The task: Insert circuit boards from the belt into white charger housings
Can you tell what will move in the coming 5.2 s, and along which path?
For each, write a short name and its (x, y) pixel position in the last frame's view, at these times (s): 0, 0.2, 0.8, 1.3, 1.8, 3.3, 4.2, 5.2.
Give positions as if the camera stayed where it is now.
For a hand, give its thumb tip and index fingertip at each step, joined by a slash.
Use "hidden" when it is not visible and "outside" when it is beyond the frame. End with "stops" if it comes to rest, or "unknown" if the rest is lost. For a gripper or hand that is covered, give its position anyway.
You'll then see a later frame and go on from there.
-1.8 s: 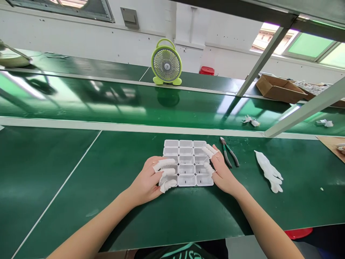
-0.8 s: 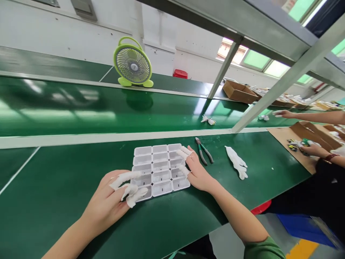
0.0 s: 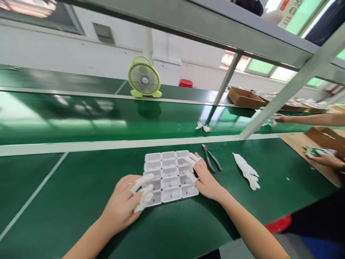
white charger housing: (153, 199) (153, 199) (153, 199) (153, 199) (154, 200) (170, 228) (166, 220) (162, 223)
circuit board with wired white plug cap: (205, 128) (205, 128) (205, 128) (187, 132) (184, 139) (211, 162) (186, 212) (175, 215)
left hand: (143, 193)/(150, 192) (157, 203)/(159, 191) (156, 206)/(154, 212) (157, 205)/(154, 207) (153, 205)/(149, 207) (176, 233)/(170, 212) (170, 229)/(171, 196) (173, 233)/(169, 195)
right hand: (190, 175)/(185, 157) (194, 174)/(188, 157) (199, 130)/(199, 122) (198, 136)/(193, 130) (181, 140)/(181, 136) (211, 165)/(211, 143) (201, 257)/(191, 191) (182, 247)/(176, 195)

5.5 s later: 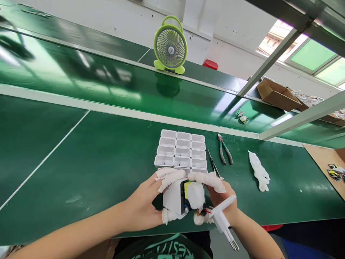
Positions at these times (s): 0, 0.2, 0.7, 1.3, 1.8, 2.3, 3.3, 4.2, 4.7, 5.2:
white charger housing: (174, 199) (174, 199) (174, 197) (173, 198) (173, 198) (173, 198) (174, 198) (184, 227) (188, 207) (185, 204)
circuit board with wired white plug cap: (195, 198) (195, 197) (195, 196) (195, 197) (195, 197) (194, 197) (190, 198) (190, 232) (187, 205) (184, 201)
left hand: (180, 208)/(185, 174) (180, 207)/(186, 173) (179, 204)/(183, 174) (180, 207)/(184, 175) (181, 209)/(184, 174) (180, 209)/(184, 173) (179, 208)/(185, 175) (182, 248)/(195, 189) (178, 203)/(185, 199) unknown
right hand: (187, 224)/(188, 177) (192, 223)/(190, 178) (186, 219)/(192, 177) (188, 223)/(192, 178) (201, 223)/(193, 179) (185, 224)/(188, 177) (196, 212)/(192, 185) (193, 231)/(182, 216) (183, 211)/(186, 193) (186, 210)/(189, 194)

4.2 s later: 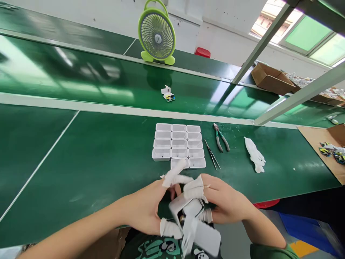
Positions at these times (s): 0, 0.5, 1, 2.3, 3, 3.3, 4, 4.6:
white charger housing: (185, 209) (189, 193) (187, 190) hidden (193, 183) stops
circuit board with wired white plug cap: (190, 212) (188, 192) (185, 188) hidden (190, 184) stops
left hand: (184, 227)/(193, 175) (178, 190)/(184, 184) unknown
right hand: (194, 211)/(182, 200) (184, 197)/(186, 180) (187, 195)/(188, 181) unknown

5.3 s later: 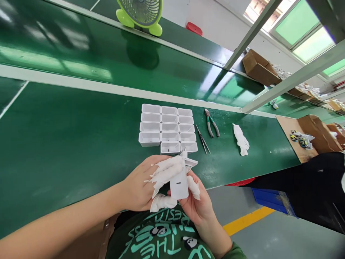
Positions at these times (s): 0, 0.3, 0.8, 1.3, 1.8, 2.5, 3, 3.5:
white charger housing: (178, 183) (178, 185) (181, 187) (208, 95) (198, 87) stops
circuit board with wired white plug cap: (187, 163) (184, 162) (193, 160) (209, 89) (197, 80) stops
right hand: (187, 177)/(178, 168) (185, 179)/(179, 167) (195, 183)/(190, 173) (210, 98)/(213, 88) (199, 111)/(202, 95) (197, 138)/(190, 132) (185, 153)/(190, 155) (186, 151)/(191, 157)

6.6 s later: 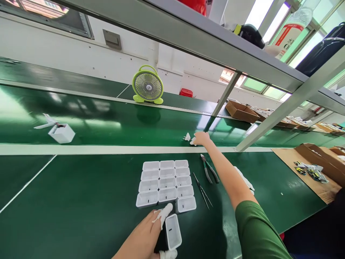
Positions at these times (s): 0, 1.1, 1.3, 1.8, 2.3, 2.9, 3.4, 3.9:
white charger housing: (172, 232) (164, 234) (163, 233) (162, 234) (162, 236) (162, 234) (166, 241) (170, 251)
circuit board with wired white plug cap: (192, 140) (183, 192) (178, 222) (176, 222) (175, 222) (176, 222) (175, 235) (169, 247)
left hand: (165, 243)/(171, 208) (162, 241)/(167, 207) (163, 241)/(168, 206) (164, 243)/(171, 207) (163, 245)/(170, 205) (162, 241)/(170, 202) (164, 256)/(172, 215) outside/(173, 222)

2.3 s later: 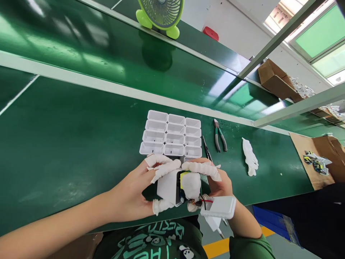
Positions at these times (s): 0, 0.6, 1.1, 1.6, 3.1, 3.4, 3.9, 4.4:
white charger housing: (168, 187) (168, 187) (173, 195) (174, 199) (180, 189) (182, 192) (180, 200) (176, 215)
circuit board with wired white plug cap: (190, 187) (190, 186) (189, 200) (173, 196) (181, 182) (180, 186) (198, 188) (175, 183)
left hand: (168, 193)/(180, 163) (167, 190)/(180, 160) (168, 202)/(180, 173) (172, 208)/(183, 180) (157, 178)/(166, 176) (158, 180)/(168, 176) (160, 205)/(171, 188) (162, 211)/(175, 180)
right hand: (192, 206)/(188, 167) (190, 208)/(187, 170) (187, 212)/(176, 180) (168, 205)/(174, 182) (185, 198)/(184, 186) (186, 208)/(200, 192) (188, 207)/(197, 185) (188, 200)/(169, 183)

